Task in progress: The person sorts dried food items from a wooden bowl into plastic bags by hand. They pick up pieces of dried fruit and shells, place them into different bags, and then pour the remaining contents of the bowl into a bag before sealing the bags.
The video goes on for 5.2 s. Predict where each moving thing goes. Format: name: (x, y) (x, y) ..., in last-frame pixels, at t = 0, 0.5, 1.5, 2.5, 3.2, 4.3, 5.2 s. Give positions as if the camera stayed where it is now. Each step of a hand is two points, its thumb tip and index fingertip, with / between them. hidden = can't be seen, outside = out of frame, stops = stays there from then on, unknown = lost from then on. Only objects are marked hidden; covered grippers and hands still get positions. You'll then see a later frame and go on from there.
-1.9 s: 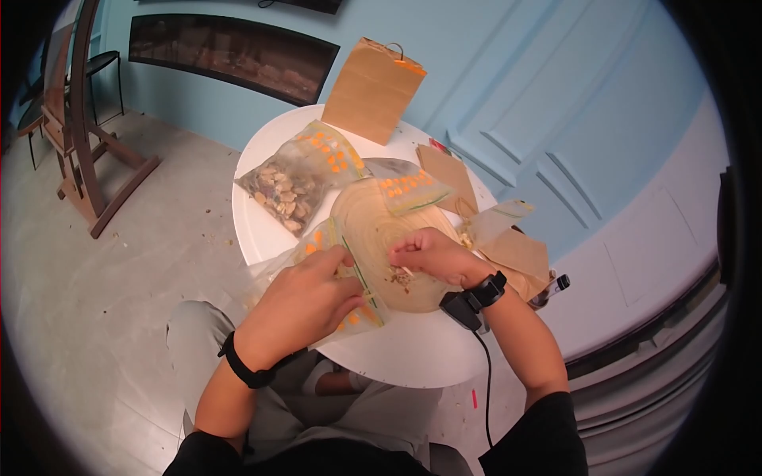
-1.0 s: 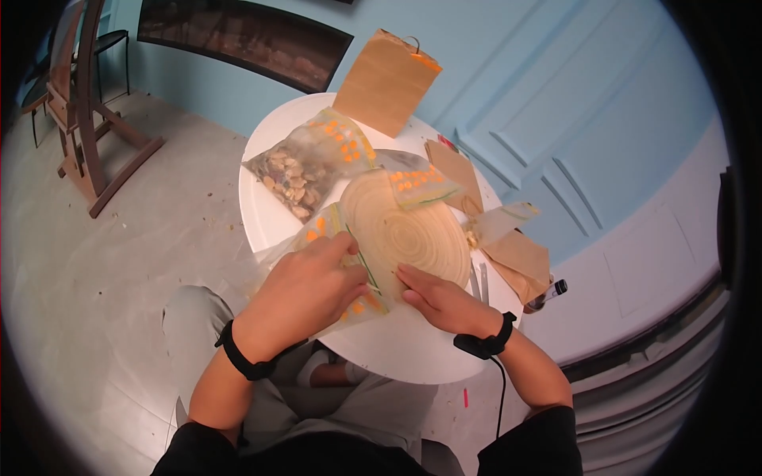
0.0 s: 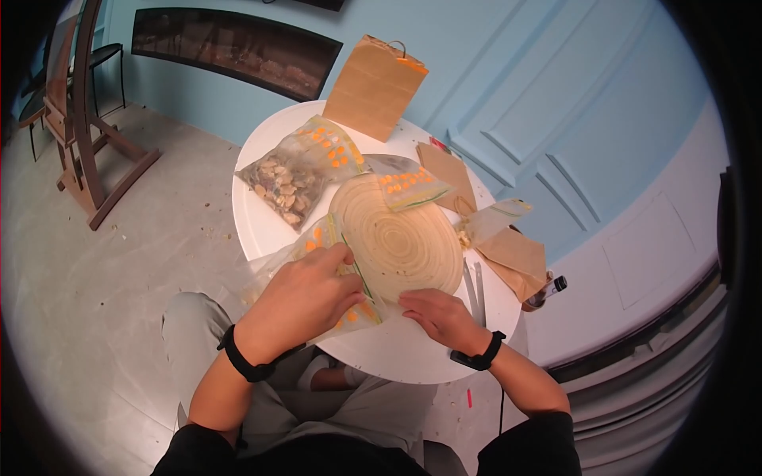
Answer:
right hand: (413, 313)/(405, 304) (414, 309)/(410, 301) (414, 314)/(404, 297) (424, 292)/(420, 281) (416, 259)/(409, 256) (426, 313)/(415, 306) (418, 301)/(411, 292)

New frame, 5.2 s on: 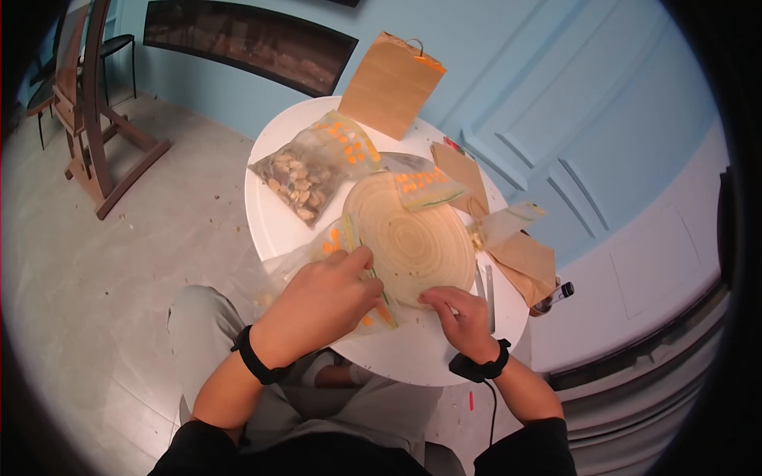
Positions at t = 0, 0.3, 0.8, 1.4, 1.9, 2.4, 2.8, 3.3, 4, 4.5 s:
zip bag with a few pale dried pieces: (326, 271) (326, 276) (330, 278) (245, 154) (400, 74) (383, 101) (369, 103) stops
zip bag with dark dried fruit: (419, 181) (419, 181) (419, 181) (419, 181) (419, 181) (419, 181) (419, 181) (427, 177) (418, 126) (417, 135)
left hand: (377, 303)/(374, 295) (379, 306)/(378, 293) (357, 302)/(351, 291) (264, 125)/(254, 120) (428, 45)/(409, 35) (406, 88)/(400, 74) (381, 107)/(392, 80) (431, 205)/(418, 186) (427, 93)/(424, 89) (420, 66)/(420, 56)
right hand: (430, 302)/(424, 293) (376, 291)/(364, 282) (419, 269)/(410, 264) (440, 269)/(436, 263) (447, 262)/(449, 261) (463, 246)/(460, 259) (462, 245)/(459, 255) (465, 247)/(464, 244) (466, 247)/(467, 245) (470, 246)/(472, 255)

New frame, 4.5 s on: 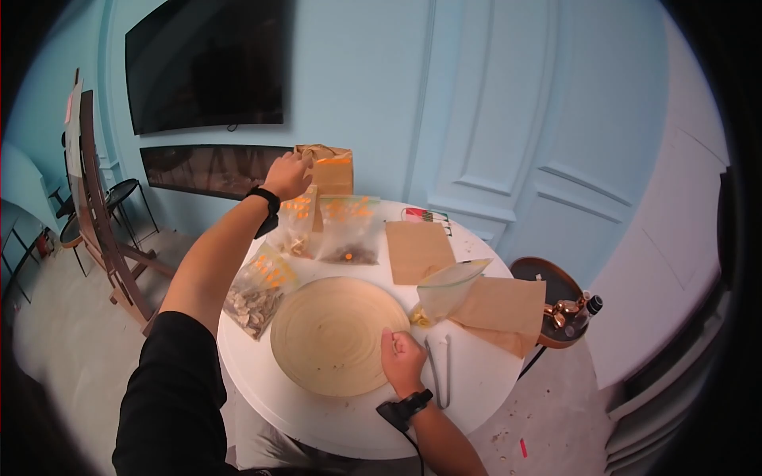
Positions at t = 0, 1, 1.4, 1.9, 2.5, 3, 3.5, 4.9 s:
left hand: (308, 178)/(307, 168) (152, 301)/(151, 307) (131, 392)/(137, 397) (168, 345)/(171, 350) (253, 332)/(250, 336) (258, 331)/(256, 337) (263, 325)/(263, 328) (252, 281)/(251, 278)
right hand: (382, 333)/(390, 340) (412, 336)/(415, 356) (412, 337)/(412, 354) (415, 341)/(413, 357) (413, 341)/(412, 356) (413, 341)/(413, 357) (409, 342)/(414, 359) (410, 328)/(415, 347)

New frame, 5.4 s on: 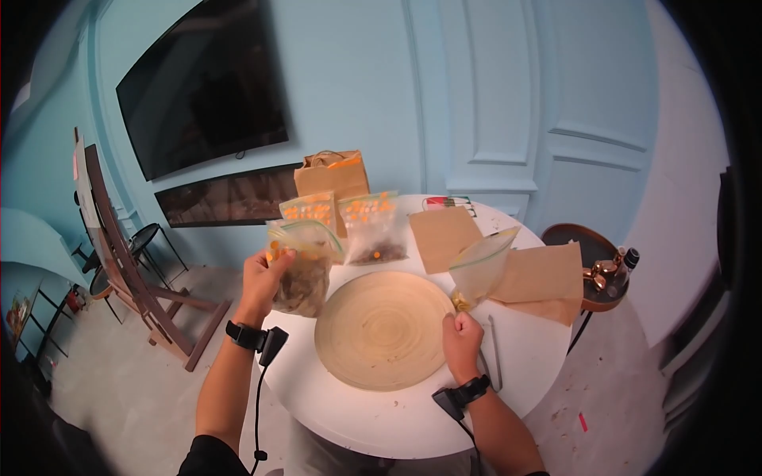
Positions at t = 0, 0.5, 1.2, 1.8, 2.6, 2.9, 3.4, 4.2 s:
zip bag full of dried slices: (304, 269) (368, 286) (364, 291) (368, 290) (363, 301) (361, 303) (355, 308) (356, 311)
left hand: (290, 253)/(292, 251) (352, 271)/(344, 259) (345, 263)/(329, 243) (339, 259)/(339, 251) (336, 278)/(335, 271) (334, 277)/(335, 276) (344, 285)/(344, 280) (346, 287)/(346, 284)
right hand: (448, 314)/(457, 333) (445, 314)/(456, 333) (394, 281)/(397, 250) (400, 279)/(406, 245) (395, 280)/(399, 272) (387, 275)/(391, 271) (368, 287)/(371, 277) (357, 289)/(360, 283)

